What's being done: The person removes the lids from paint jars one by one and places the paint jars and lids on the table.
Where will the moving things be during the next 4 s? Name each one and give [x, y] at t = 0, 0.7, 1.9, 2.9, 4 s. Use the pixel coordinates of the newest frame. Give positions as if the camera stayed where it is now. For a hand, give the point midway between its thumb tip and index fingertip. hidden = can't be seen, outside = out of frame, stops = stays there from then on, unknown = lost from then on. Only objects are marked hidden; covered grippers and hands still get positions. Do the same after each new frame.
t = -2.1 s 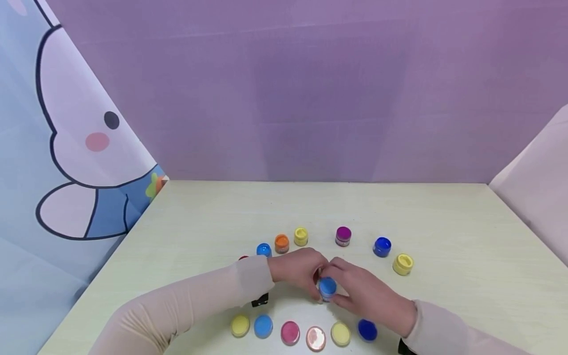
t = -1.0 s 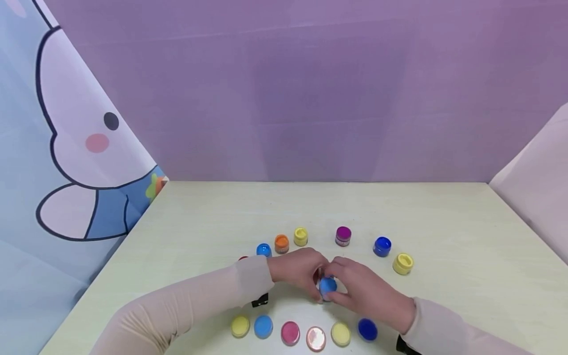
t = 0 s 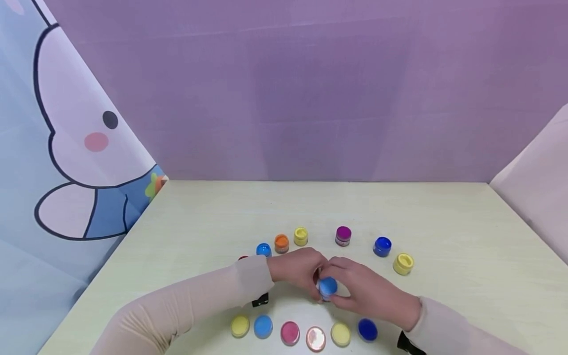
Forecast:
light blue jar lid: [328, 286] [387, 310] [392, 325] stops
light blue paint jar: [327, 297] [327, 289] [327, 290] [327, 289] [361, 236]
right hand: [323, 292] [375, 316] [370, 320] [321, 292] [357, 238]

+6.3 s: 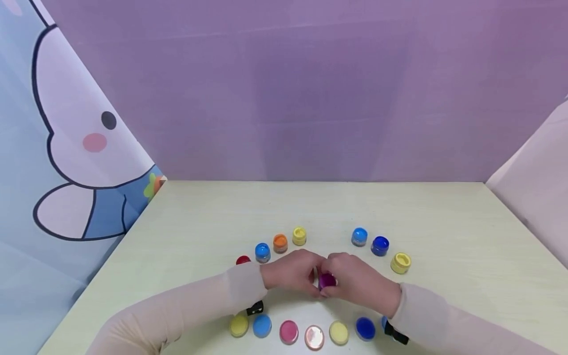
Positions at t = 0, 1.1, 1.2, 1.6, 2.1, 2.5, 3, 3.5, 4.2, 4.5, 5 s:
purple paint jar: [327, 283] [327, 284] [327, 284] [327, 285] [327, 286] [329, 286] [328, 288] [330, 286] [330, 289] [329, 291] [329, 297]
right hand: [321, 290] [323, 289] [323, 289] [322, 290] [323, 289] [325, 291] [324, 291] [325, 293] [326, 293] [327, 292] [324, 301]

